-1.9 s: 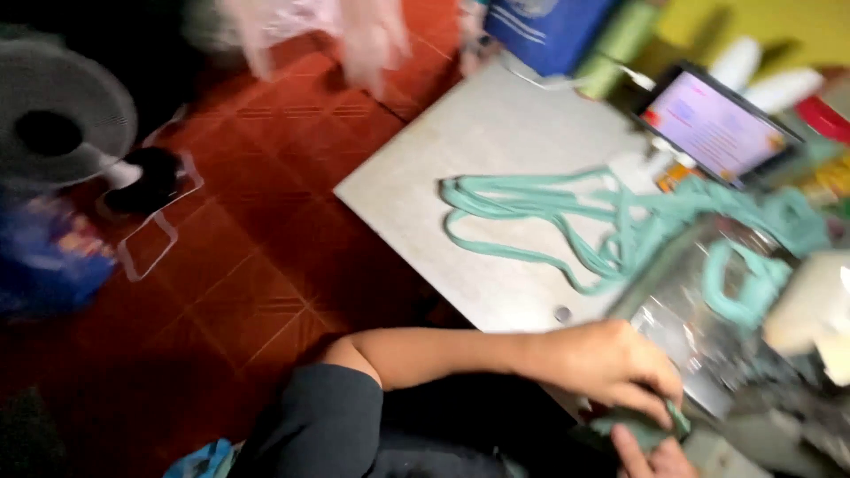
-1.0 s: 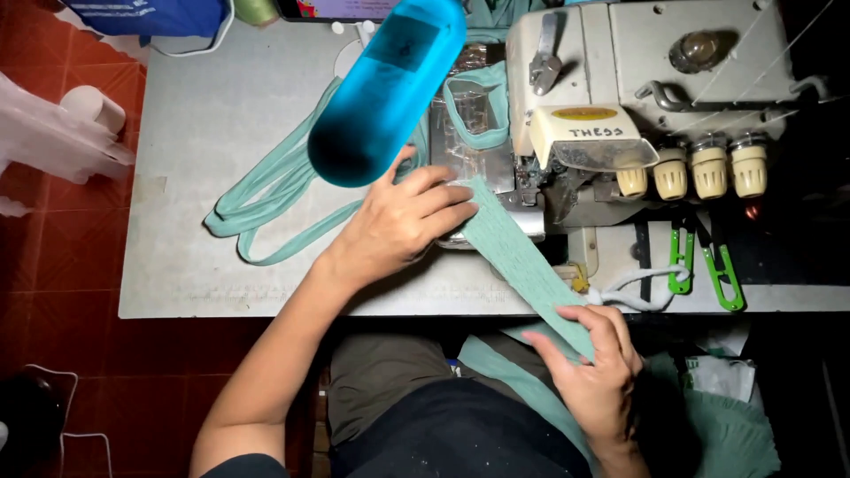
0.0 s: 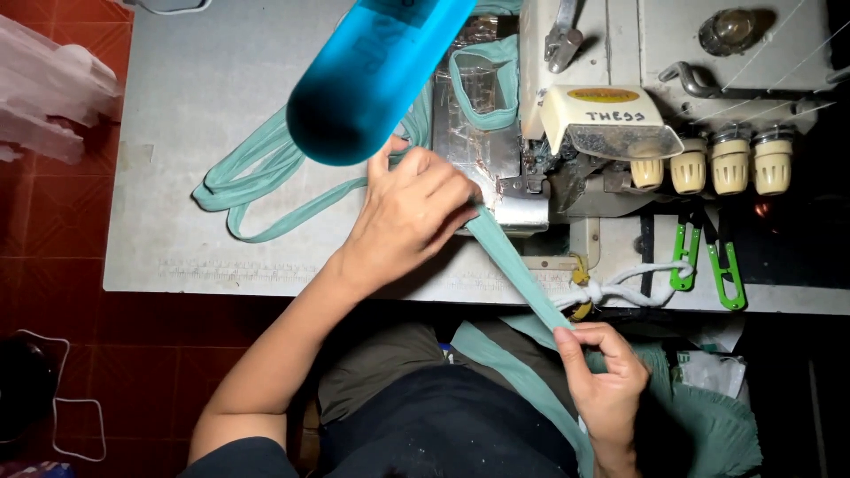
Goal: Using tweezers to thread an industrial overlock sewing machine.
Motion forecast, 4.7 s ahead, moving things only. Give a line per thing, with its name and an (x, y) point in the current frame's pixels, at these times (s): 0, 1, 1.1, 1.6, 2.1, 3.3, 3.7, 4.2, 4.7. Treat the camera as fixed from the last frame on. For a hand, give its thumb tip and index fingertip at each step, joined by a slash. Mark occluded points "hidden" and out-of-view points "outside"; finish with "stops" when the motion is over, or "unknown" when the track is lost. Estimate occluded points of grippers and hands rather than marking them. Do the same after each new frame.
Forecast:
mint green fabric strip: (518, 275) (526, 283) (530, 277) (533, 248) (528, 222) (515, 293) (512, 290) (542, 318) (529, 294)
left hand: (478, 199)/(464, 199) (516, 246)/(537, 193) (513, 247)/(526, 205) (495, 252)/(533, 198) (511, 251)/(535, 203) (487, 386)/(486, 350) (484, 380)/(486, 349) (467, 306)/(487, 286) (497, 249)/(529, 233)
right hand: (561, 331)/(568, 340) (515, 342)/(514, 347) (518, 350)/(510, 351) (528, 292)/(519, 293) (529, 242)/(521, 239) (483, 397)/(489, 391) (491, 385)/(509, 362) (540, 458)/(531, 464) (516, 393)/(509, 406)

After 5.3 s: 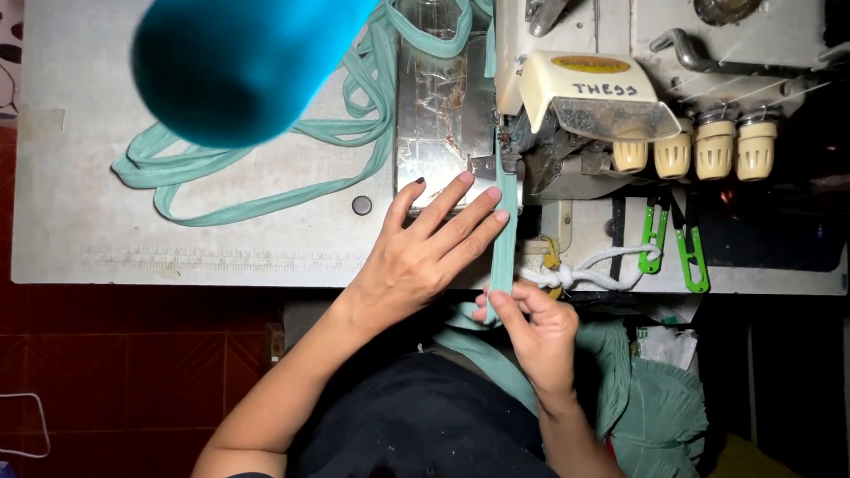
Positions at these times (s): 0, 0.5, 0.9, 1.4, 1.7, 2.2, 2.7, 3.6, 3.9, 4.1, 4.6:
mint green fabric strip: (503, 252) (502, 216) (502, 227) (491, 272) (490, 274) (497, 298) (501, 285) (506, 228) (504, 236) stops
left hand: (468, 234)/(503, 212) (487, 230)/(504, 204) (476, 274)/(490, 234) (462, 365)/(465, 338) (463, 372)/(466, 344) (444, 335)/(450, 300) (463, 236)/(497, 221) (481, 246)/(507, 223) (477, 280)/(483, 261) (491, 275)/(491, 249) (489, 284)/(486, 238)
right hand: (493, 294)/(482, 294) (504, 230)/(496, 219) (483, 298)/(500, 271) (455, 372)/(458, 366) (457, 381)/(466, 387) (474, 425)/(467, 421) (490, 357)/(482, 365) (492, 236)/(495, 225) (492, 273)/(509, 268) (486, 285)/(493, 293) (488, 292)/(497, 298)

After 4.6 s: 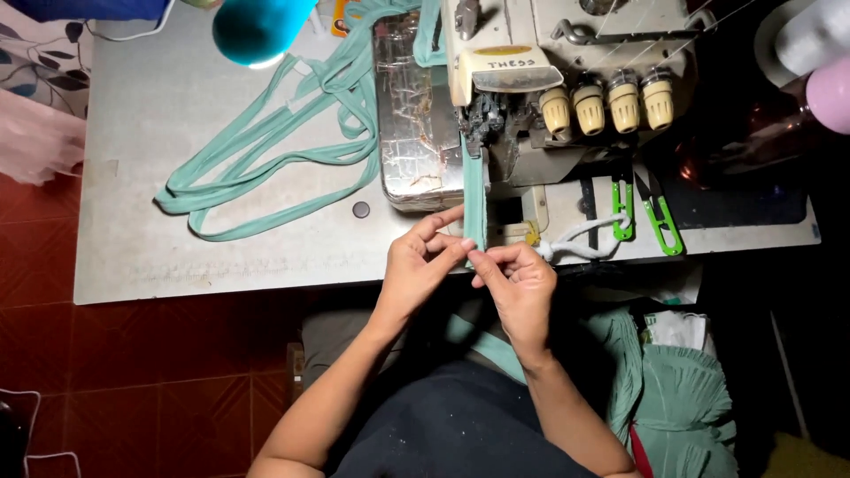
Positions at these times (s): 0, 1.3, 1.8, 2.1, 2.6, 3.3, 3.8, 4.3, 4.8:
mint green fabric strip: (474, 197) (479, 142) (422, 32) (342, 98) (255, 170) stops
mint green fabric strip: (494, 351) (494, 351) (494, 351) (470, 332) (456, 323) (478, 187) (448, 202) (448, 202) (447, 210)
left hand: (469, 241)/(464, 207) (462, 185)/(482, 153) (403, 100)/(417, 61) unknown
right hand: (472, 252)/(480, 258) (501, 146)/(495, 194) (484, 300)/(491, 332) (482, 350)/(492, 343) (459, 326)/(452, 326) (555, 207)/(539, 219) (492, 259)/(505, 258) (499, 259)/(504, 265) (495, 263)/(505, 270)

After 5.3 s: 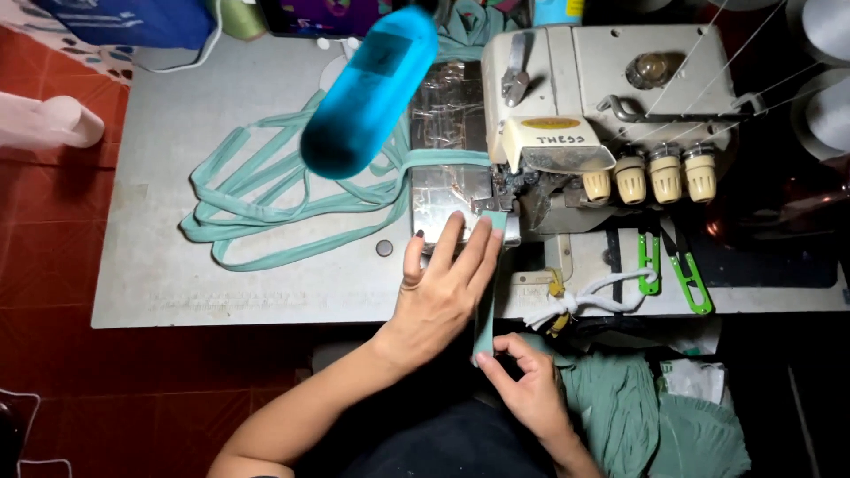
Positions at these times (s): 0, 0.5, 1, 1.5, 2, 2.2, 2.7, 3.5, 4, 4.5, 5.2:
mint green fabric strip: (486, 299) (504, 281) (510, 253) (505, 235) (516, 293) (514, 312) (508, 357) (503, 351) (505, 356) (511, 332) (491, 297)
left hand: (474, 263)/(497, 232) (480, 252)/(505, 212) (474, 267)/(504, 218) (475, 260)/(506, 219) (466, 349)/(480, 333) (473, 394)/(481, 371) (488, 426)/(499, 402) (488, 437)/(467, 360) (480, 388)/(490, 357) (473, 251)/(502, 236) (472, 257)/(500, 237)
right hand: (482, 356)/(487, 356) (502, 346)/(490, 343) (502, 291)/(503, 292) (497, 263)/(506, 259) (514, 383)/(530, 385) (509, 412)/(520, 410) (480, 447)/(499, 460) (492, 444)/(488, 424) outside (507, 454)/(511, 451) (493, 337)/(495, 349)

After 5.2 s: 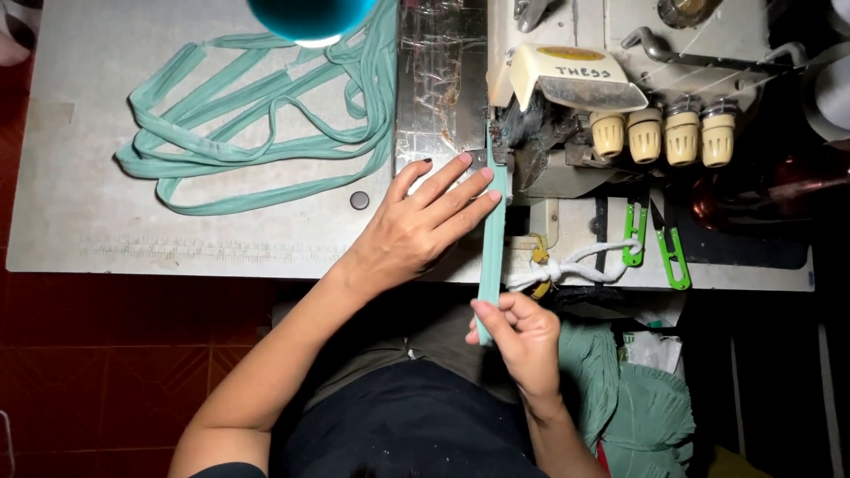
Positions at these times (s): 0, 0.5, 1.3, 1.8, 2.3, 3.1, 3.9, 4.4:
mint green fabric strip: (491, 259) (497, 211) (489, 275) (483, 325) (480, 328) (489, 345) (492, 291) (489, 254)
left hand: (463, 214)/(496, 194) (474, 215)/(499, 188) (448, 332)/(455, 307) (450, 416)/(436, 370) (456, 421)/(466, 386) (440, 364)/(450, 338) (463, 202)/(493, 188) (460, 206)/(491, 191)
right hand: (476, 304)/(476, 317) (481, 221)/(490, 228) (471, 358)/(481, 338) (461, 405)/(462, 399) (451, 432)/(457, 429) (472, 468)/(464, 463) (477, 407)/(473, 404) (480, 324)/(477, 318)

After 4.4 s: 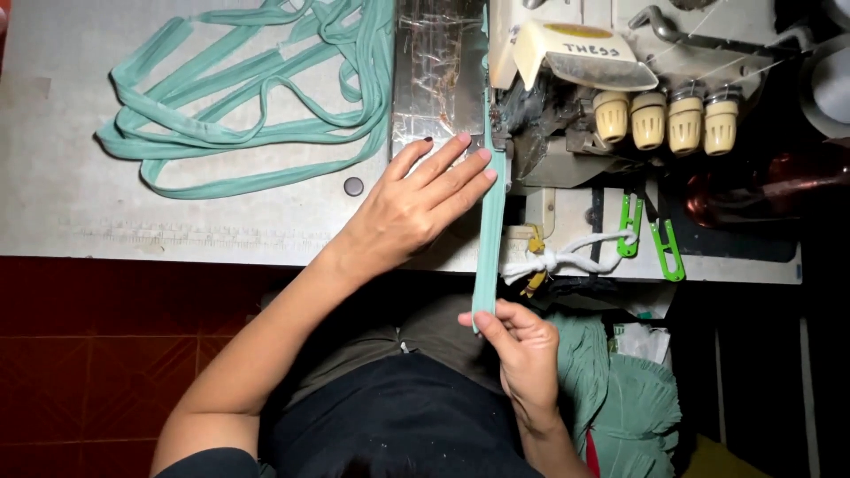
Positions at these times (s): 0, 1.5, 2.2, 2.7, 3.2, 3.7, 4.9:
mint green fabric strip: (490, 239) (494, 56) (494, 56) (479, 87) (474, 101) (483, 76) (345, 64)
left hand: (460, 190)/(492, 174) (485, 196)/(520, 157) (470, 95)/(475, 79) (470, 99)/(466, 106) (448, 114)/(439, 123) (441, 115)/(480, 101) (223, 6)/outside
right hand: (477, 314)/(474, 308) (530, 183)/(511, 233) (540, 198)/(527, 195) (525, 137)/(521, 136) (532, 136)/(527, 147) (511, 211)/(526, 202) (752, 300)/(802, 311)

